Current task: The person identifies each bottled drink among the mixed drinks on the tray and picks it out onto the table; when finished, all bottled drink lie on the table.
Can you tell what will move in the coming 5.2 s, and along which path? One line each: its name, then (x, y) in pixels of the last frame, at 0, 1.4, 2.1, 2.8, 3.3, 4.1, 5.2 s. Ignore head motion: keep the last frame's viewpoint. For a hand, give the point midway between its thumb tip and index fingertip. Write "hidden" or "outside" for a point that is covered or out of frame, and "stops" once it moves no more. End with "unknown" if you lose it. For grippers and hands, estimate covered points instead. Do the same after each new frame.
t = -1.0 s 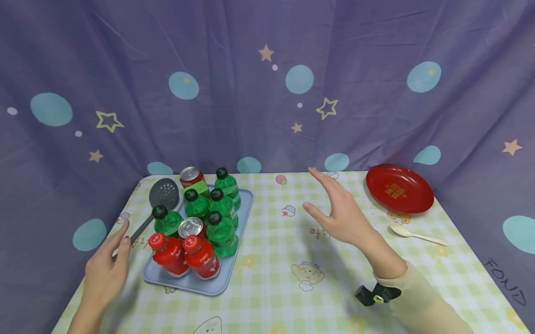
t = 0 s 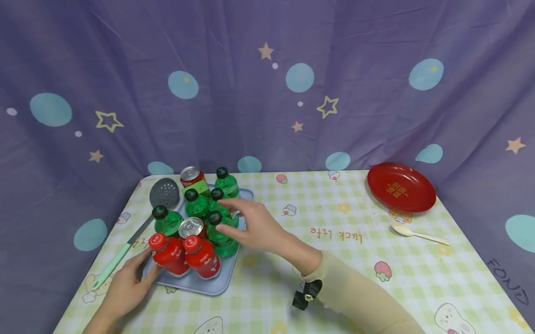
green soda bottle with black cap: (222, 236) (235, 221) (266, 194) (279, 187) (285, 188) stops
left hand: (151, 255) (160, 267) stops
right hand: (212, 216) (222, 204) (255, 178) (269, 171) (275, 171) (278, 173) (227, 179)

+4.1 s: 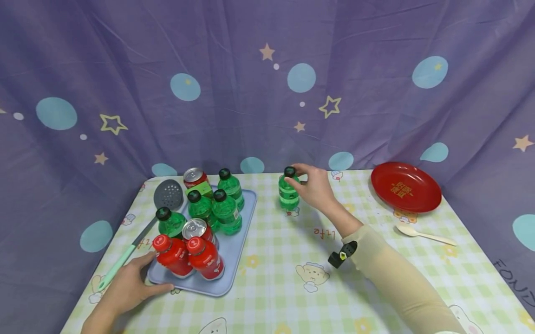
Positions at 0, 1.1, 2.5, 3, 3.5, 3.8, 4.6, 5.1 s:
green soda bottle with black cap: (227, 212) (227, 212) (225, 210) (226, 211) (241, 204) (263, 194) (319, 180) (325, 179)
right hand: (280, 173) (230, 180) (213, 204) (214, 207) (230, 199) (251, 189) (310, 174) (317, 173)

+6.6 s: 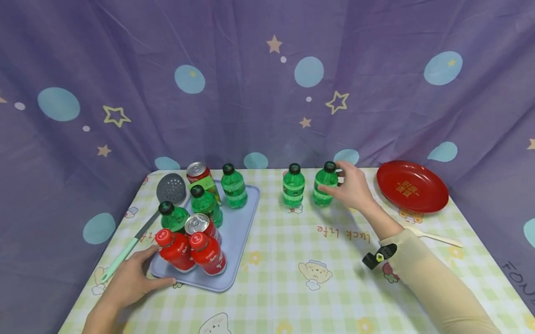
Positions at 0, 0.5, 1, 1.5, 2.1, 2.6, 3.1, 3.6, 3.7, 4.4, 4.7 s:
green soda bottle with black cap: (233, 186) (233, 186) (233, 186) (233, 186) (233, 186) (233, 186) (231, 186) (233, 186) (233, 185) (249, 150) (275, 127)
right hand: (318, 177) (317, 177) (305, 153) (262, 145) (224, 161) (222, 170) (220, 175) (223, 177) (224, 176) (238, 140) (261, 119)

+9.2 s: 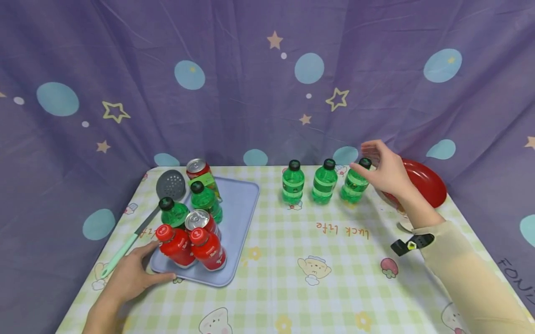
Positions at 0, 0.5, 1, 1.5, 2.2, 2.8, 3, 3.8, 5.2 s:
red cola bottle with red cap: (207, 250) (207, 250) (207, 250) (207, 250) (207, 250) (206, 250) (206, 249) (225, 226) (387, 148)
right hand: (350, 156) (317, 141) (252, 164) (214, 203) (200, 236) (193, 246) (193, 249) (214, 225) (384, 136)

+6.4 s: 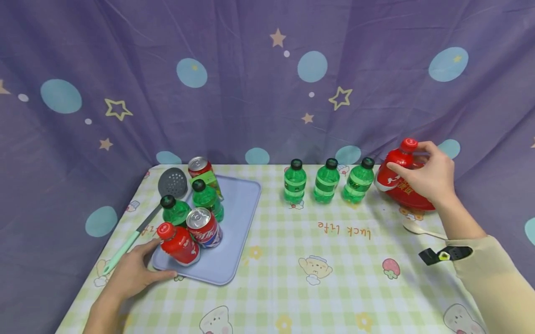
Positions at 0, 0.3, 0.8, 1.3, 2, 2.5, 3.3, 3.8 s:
red cola bottle with red cap: (396, 166) (391, 169) (384, 176) stops
right hand: (395, 155) (389, 159) (383, 166) (381, 170) (366, 139) (299, 133) (214, 163) (197, 179)

